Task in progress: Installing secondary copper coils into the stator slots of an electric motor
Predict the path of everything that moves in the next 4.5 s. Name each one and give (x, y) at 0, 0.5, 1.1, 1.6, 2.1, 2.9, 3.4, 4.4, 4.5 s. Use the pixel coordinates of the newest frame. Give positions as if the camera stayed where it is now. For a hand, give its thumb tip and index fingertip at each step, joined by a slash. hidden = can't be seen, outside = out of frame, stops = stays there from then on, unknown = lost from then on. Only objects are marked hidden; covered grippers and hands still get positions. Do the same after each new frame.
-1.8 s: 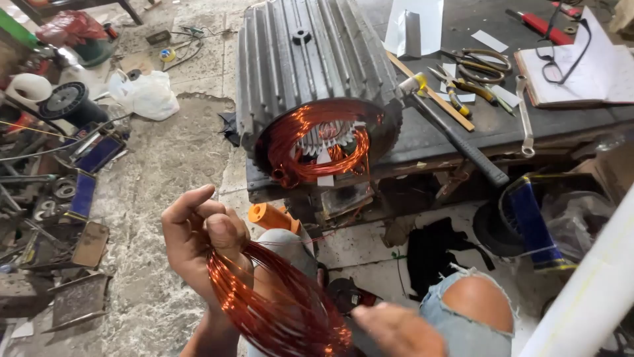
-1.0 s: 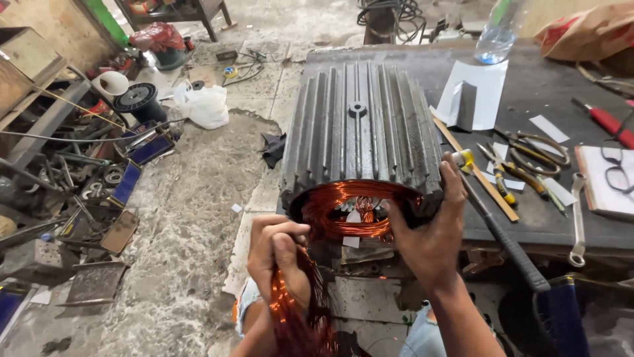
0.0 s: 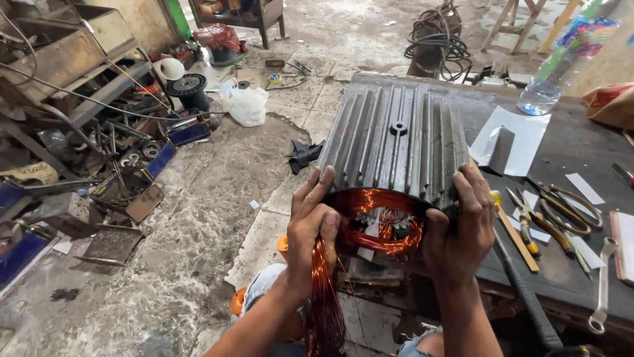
loose copper wire coil: (323, 302) (319, 309) (309, 304) (325, 302) (320, 294) (312, 291) (328, 300) (332, 299) (335, 300)
black-handled mallet with yellow head: (515, 273) (515, 273) (515, 273) (515, 273) (515, 273) (515, 273) (515, 273) (522, 229) (504, 217)
left hand: (332, 212)/(343, 231) (338, 215)/(343, 232) (329, 214)/(340, 230) (336, 215)/(348, 229) (335, 218)/(341, 234) (339, 215)/(337, 234) (340, 220)/(351, 224) stops
right hand: (432, 213)/(456, 179) (578, 159)/(540, 127) (565, 194)/(550, 208) (441, 209)/(449, 169) (346, 249)/(358, 226) (343, 248)/(355, 229) (457, 280)/(465, 270) (510, 275)/(522, 263) (478, 277)/(488, 266)

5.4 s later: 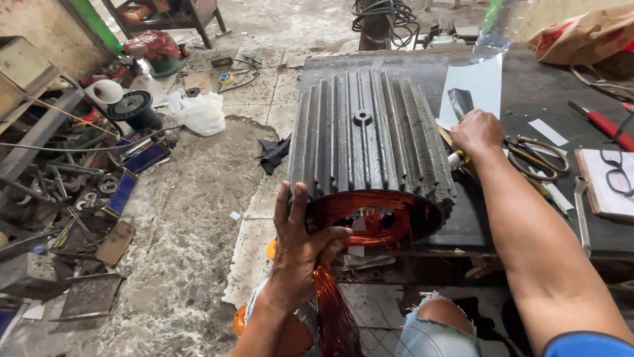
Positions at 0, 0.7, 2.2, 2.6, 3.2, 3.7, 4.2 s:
grey finned motor stator housing: (371, 157) (365, 159) (361, 157) (367, 171) (380, 157) (392, 158) (382, 151)
loose copper wire coil: (335, 312) (329, 323) (318, 334) (317, 334) (326, 325) (321, 305) (309, 280)
flat black strip: (461, 105) (481, 169) hidden hidden hidden hidden hidden
left hand: (341, 241)/(351, 232) (336, 242)/(341, 246) (319, 234)/(320, 198) (326, 238)/(321, 205) (336, 226)/(324, 201) (331, 215)/(328, 187) (323, 208)/(321, 177)
right hand: (454, 129)/(464, 136) (509, 194)/(506, 177) (424, 178)/(432, 147) (410, 72)/(409, 76) (374, 66)/(381, 75) (400, 71)/(400, 73) (453, 206)/(470, 151)

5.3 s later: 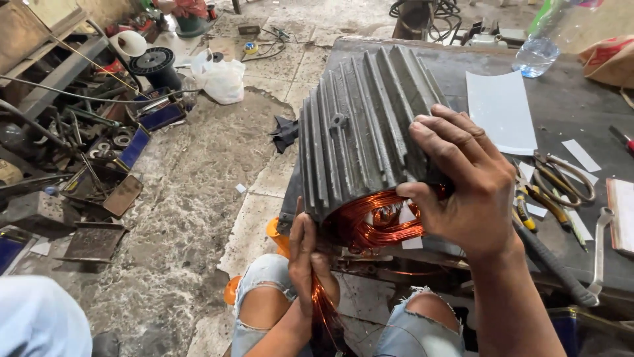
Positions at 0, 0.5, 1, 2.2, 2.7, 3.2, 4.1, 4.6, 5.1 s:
grey finned motor stator housing: (376, 147) (373, 147) (395, 150) (396, 155) (326, 191) (338, 154) (371, 156) (371, 159) (364, 157)
loose copper wire coil: (330, 319) (330, 315) (336, 319) (323, 285) (321, 279) (307, 298) (314, 340) (288, 312) (302, 301)
left hand: (314, 253)/(307, 215) (329, 231)/(323, 193) (335, 236)/(328, 198) (309, 189)/(312, 159) (305, 221)/(292, 186) (277, 233)/(284, 245) (277, 235)/(274, 203) (270, 218)/(277, 243) (278, 219)/(292, 235)
right hand: (398, 185)/(413, 129) (386, 190)/(401, 135) (400, 32)/(387, 43) (429, 219)/(476, 180) unknown

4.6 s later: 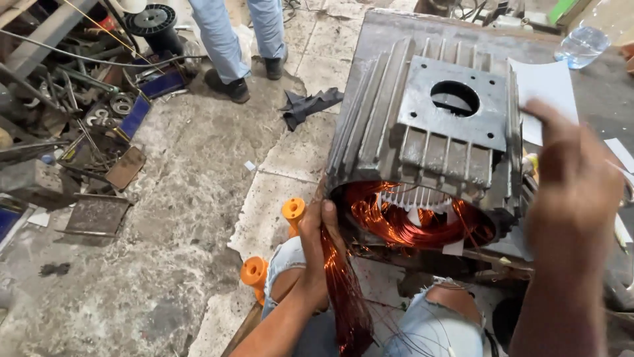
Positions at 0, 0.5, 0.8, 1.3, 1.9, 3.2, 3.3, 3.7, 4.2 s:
grey finned motor stator housing: (428, 144) (423, 140) (458, 142) (448, 145) (450, 151) (456, 146) stops
loose copper wire coil: (346, 297) (355, 286) (378, 294) (374, 323) (367, 345) outside outside outside outside
left hand: (325, 201)/(330, 227) (331, 202)/(341, 218) (366, 226)/(352, 189) (361, 232)/(349, 193) (362, 260)/(350, 221) outside outside outside outside
right hand: (562, 135)/(528, 100) (465, 194)/(520, 161) (513, 183)/(563, 152) (504, 193)/(555, 152) (489, 198)/(562, 152) outside outside outside outside/(468, 344)

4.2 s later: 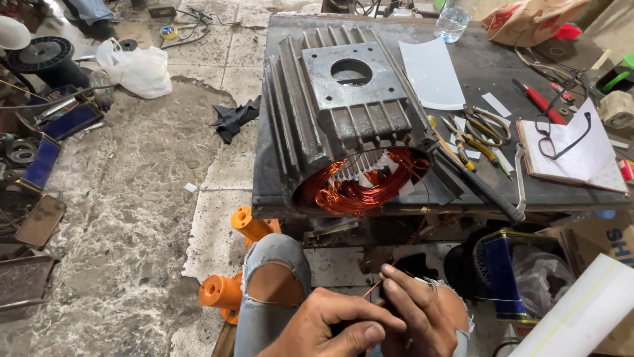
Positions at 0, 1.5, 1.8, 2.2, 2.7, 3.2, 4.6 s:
loose copper wire coil: (376, 339) (384, 317) (381, 305) (379, 295) (383, 285) (369, 333) (360, 268)
left hand: (382, 326)/(401, 323) (375, 315)/(389, 316) (385, 303)/(402, 298) (346, 293)/(367, 285) (353, 275)/(375, 274) (386, 302)/(403, 302) (290, 237)/(306, 239)
right hand: (384, 314)/(389, 282) (394, 308)/(388, 282) (397, 307)/(380, 282) (393, 297)/(388, 270) (413, 287)/(410, 264) (387, 297)/(387, 277) (416, 306)/(402, 294)

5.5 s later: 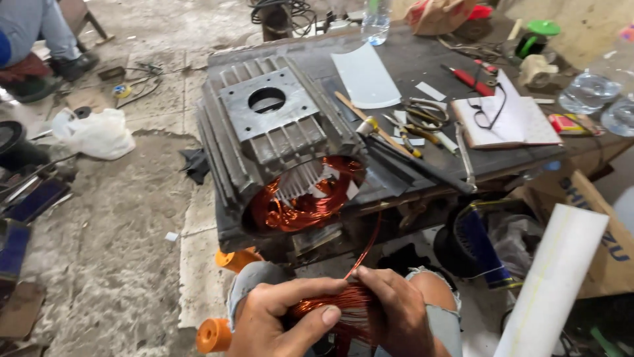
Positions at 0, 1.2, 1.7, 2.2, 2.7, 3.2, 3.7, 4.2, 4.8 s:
loose copper wire coil: (337, 309) (335, 295) (338, 307) (339, 310) (350, 310) (362, 322) (358, 336) (349, 350) (344, 336)
left hand: (335, 309)/(343, 285) (297, 291)/(321, 283) (298, 297)/(327, 280) (309, 309)/(330, 294) (321, 310)/(343, 299) (332, 339)/(358, 325) outside/(361, 354) outside/(353, 356) outside/(354, 346)
right hand: (365, 299)/(364, 270) (454, 205)/(458, 187) (454, 174)/(457, 163) (438, 151)/(444, 150) (360, 315)/(354, 274) (387, 301)/(380, 288) (404, 322)/(385, 300) (398, 327)/(382, 321) (396, 320)/(388, 303)

